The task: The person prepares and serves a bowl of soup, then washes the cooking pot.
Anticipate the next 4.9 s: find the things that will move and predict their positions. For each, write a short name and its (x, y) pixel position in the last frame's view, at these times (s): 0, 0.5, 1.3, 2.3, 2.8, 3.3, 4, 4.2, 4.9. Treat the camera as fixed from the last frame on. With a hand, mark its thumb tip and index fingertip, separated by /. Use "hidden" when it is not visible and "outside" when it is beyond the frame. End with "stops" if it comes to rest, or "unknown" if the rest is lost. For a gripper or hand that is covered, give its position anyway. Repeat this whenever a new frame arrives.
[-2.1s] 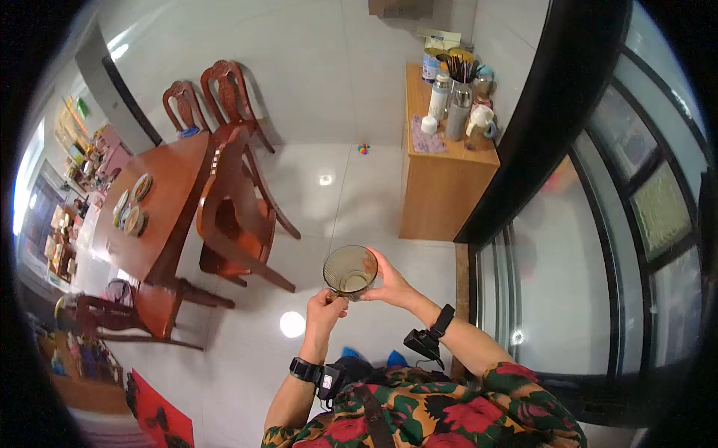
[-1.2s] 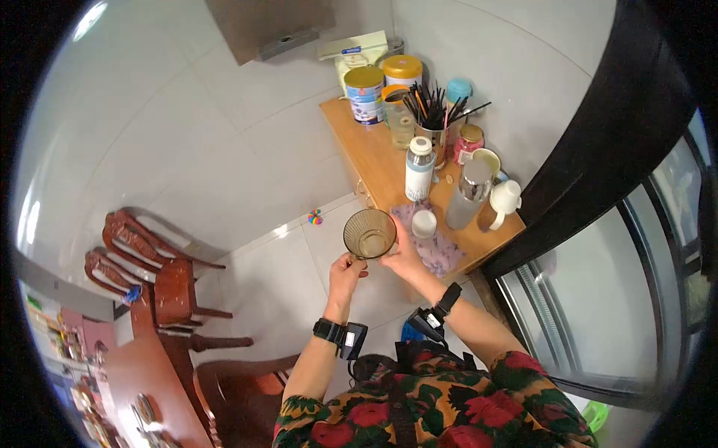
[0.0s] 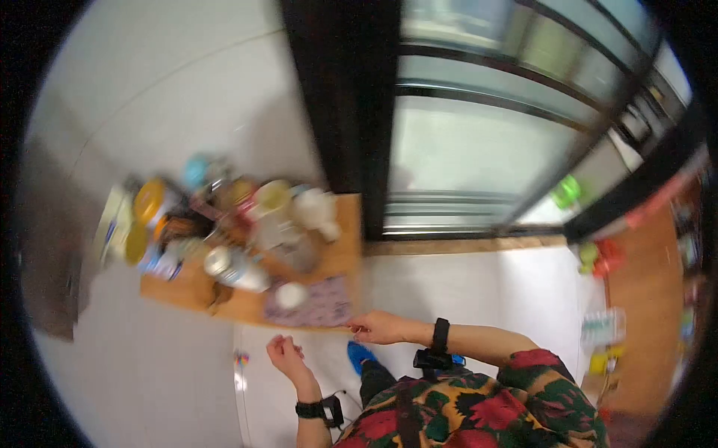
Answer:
left hand: (286, 336)/(280, 334) (553, 256)/(551, 251) (613, 181)/(611, 179) (542, 90)/(541, 91) outside outside (469, 39)/(467, 40) stops
right hand: (358, 339)/(347, 325) (577, 277)/(572, 268) (614, 201)/(611, 199) (557, 94)/(553, 93) (528, 54)/(524, 53) (497, 30)/(494, 30) (467, 43)/(465, 45) (469, 43)/(466, 44) (476, 43)/(473, 43)

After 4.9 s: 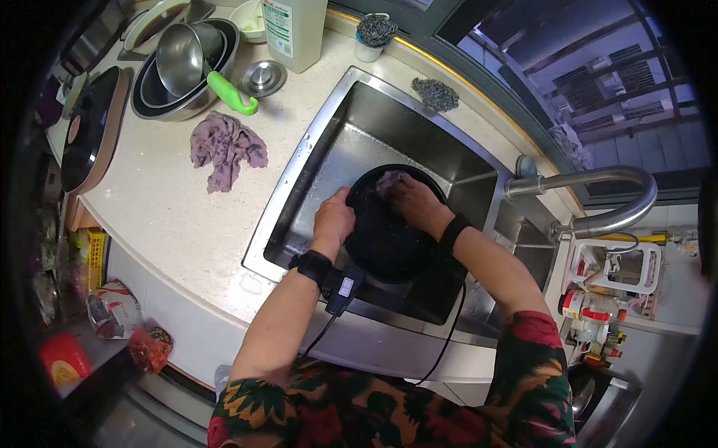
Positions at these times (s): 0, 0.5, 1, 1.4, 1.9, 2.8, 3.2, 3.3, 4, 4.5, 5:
purple dishcloth: (390, 185) (394, 201) (377, 210) (360, 220) (426, 202) (397, 210) (432, 218) (421, 248) (371, 194) (380, 218) (391, 249)
left hand: (346, 207)/(349, 187) (349, 207)/(349, 186) (350, 207)/(351, 190) (352, 205)/(352, 190) (358, 207)/(358, 195) (394, 193)/(399, 193) (435, 238)/(435, 236) (419, 265)/(418, 263) (372, 203)/(370, 196) (413, 247)/(413, 237) (400, 244)/(398, 242)
right hand: (400, 206)/(394, 194) (404, 223)/(403, 218) (361, 247)/(351, 245) (364, 234)/(350, 221) (423, 228)/(422, 219) (454, 242)/(464, 223) (442, 248)/(456, 227) (443, 246)/(456, 225) (442, 245)/(454, 222) (441, 242)/(453, 221) (422, 254)/(446, 226)

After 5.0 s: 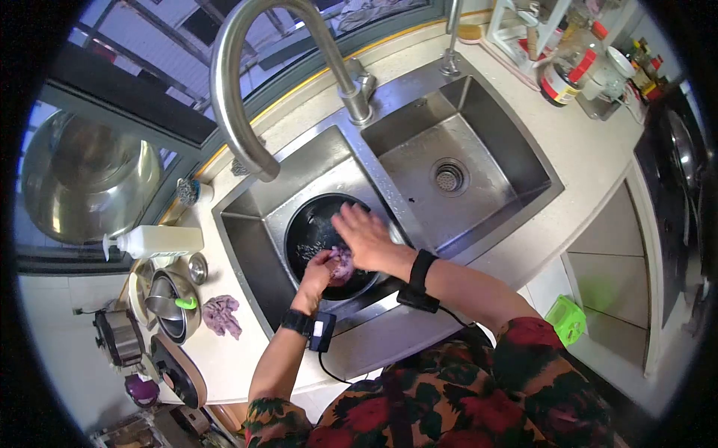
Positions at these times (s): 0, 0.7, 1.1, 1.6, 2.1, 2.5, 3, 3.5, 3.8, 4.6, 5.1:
black inner cooking pot: (334, 244) (334, 244) (334, 244) (334, 244) (339, 235) (319, 249) (321, 244) (321, 246) (309, 253) (276, 235) (283, 238)
purple dishcloth: (340, 265) (335, 244) (341, 238) (362, 228) (386, 216) (394, 224) (396, 229) (366, 205) (290, 266) (363, 250) (363, 215)
left hand: (340, 257)/(343, 254) (318, 238)/(336, 233) (328, 242)/(338, 242) (332, 245)/(342, 243) (371, 286)/(371, 279) (338, 277)/(336, 269) (292, 244)/(299, 249) (258, 256)/(267, 254) (262, 273)/(270, 286) (238, 278)/(249, 270) (273, 301)/(270, 311)
right hand: (353, 248)/(343, 214) (331, 246)/(326, 228) (331, 239)/(338, 237) (338, 244)/(343, 240) (375, 202)/(375, 206) (391, 230)/(388, 217) (386, 229)/(384, 221) (356, 223)/(358, 206) (302, 287)/(285, 276) (341, 259)/(340, 248) (350, 215)/(335, 204)

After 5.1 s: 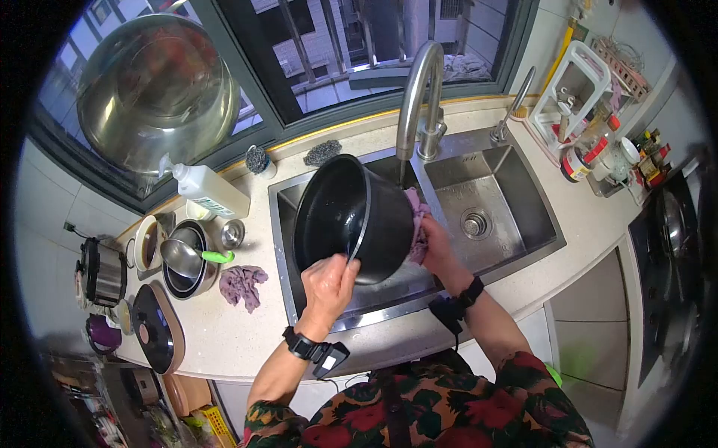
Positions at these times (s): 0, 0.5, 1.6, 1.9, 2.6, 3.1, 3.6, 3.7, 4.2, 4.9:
black inner cooking pot: (352, 222) (364, 268) (389, 247) (389, 241) (401, 250) stops
purple dishcloth: (417, 225) (422, 225) (383, 256) (383, 256) (393, 256) (398, 274) (381, 260) (384, 253) (396, 217) (383, 232)
left hand: (353, 257)/(343, 268) (351, 321)/(347, 313) (376, 285)/(363, 269) (381, 283)/(356, 264) (380, 290)/(344, 263) (377, 290)/(344, 258) (375, 289)/(345, 256) (376, 289)/(347, 255) (374, 287)/(347, 253) (381, 291)/(346, 258)
right hand: (418, 217)/(405, 207) (414, 246)/(406, 236) (441, 112)/(441, 117) (447, 145)/(443, 143) (399, 255)/(399, 252) (411, 287)/(404, 286) (365, 249)/(356, 232) (365, 271)/(351, 258) (417, 232)/(409, 226) (380, 228)/(378, 223)

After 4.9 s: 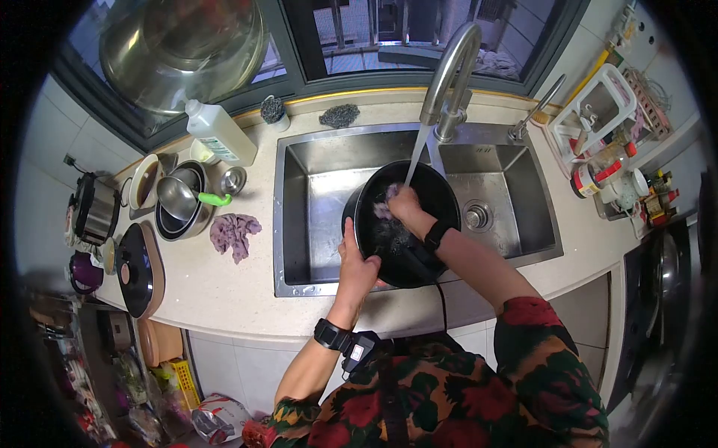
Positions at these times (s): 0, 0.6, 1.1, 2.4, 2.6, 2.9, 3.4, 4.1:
black inner cooking pot: (404, 224) (393, 224) (400, 223) (358, 182) (358, 167) (358, 168) (378, 211) (407, 200)
purple dishcloth: (387, 203) (360, 212) (387, 264) (455, 232) (460, 233) (466, 227) (434, 226) (434, 226)
left hand: (376, 259)/(347, 219) (364, 257)/(340, 219) (365, 251)/(345, 210) (361, 165)/(368, 150) (363, 150)/(374, 133) (334, 145)/(351, 121) (330, 228)/(331, 204) (416, 236)/(419, 209)
right hand: (384, 198)/(383, 192) (358, 212)/(355, 206) (390, 266)/(379, 265) (432, 243)/(432, 241) (434, 241)/(433, 239) (437, 231)/(434, 230) (423, 209)/(420, 189) (462, 193)/(457, 168)

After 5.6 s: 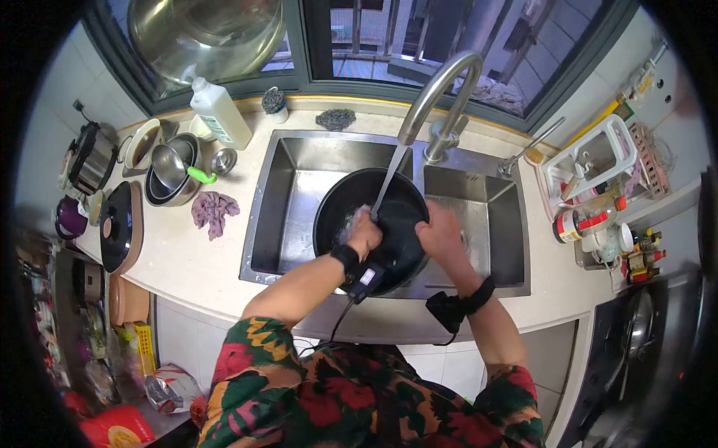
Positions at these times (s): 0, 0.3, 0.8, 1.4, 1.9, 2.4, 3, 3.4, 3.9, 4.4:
black inner cooking pot: (371, 231) (370, 232) (374, 229) (364, 229) (334, 219) (325, 217) (312, 162) (274, 152) (210, 255) (197, 266)
purple dishcloth: (360, 217) (395, 220) (405, 223) (353, 253) (322, 237) (357, 245) (385, 244) (376, 238) (371, 221) (373, 220)
left hand: (378, 231)/(377, 216) (384, 204)/(387, 201) (410, 236)/(420, 245) (324, 254)/(329, 245) (295, 232)/(289, 191) (304, 209)/(319, 181) (275, 186)/(302, 163) (239, 191)/(257, 172) (170, 288)/(163, 265) (168, 298)/(163, 282)
right hand: (423, 223)/(420, 210) (422, 222)/(418, 205) (421, 217)/(419, 207) (420, 215)/(417, 195) (324, 251)/(318, 231) (361, 253)/(361, 242) (385, 231)/(387, 234) (374, 222)/(379, 224) (379, 198)/(383, 204) (391, 190)/(390, 197)

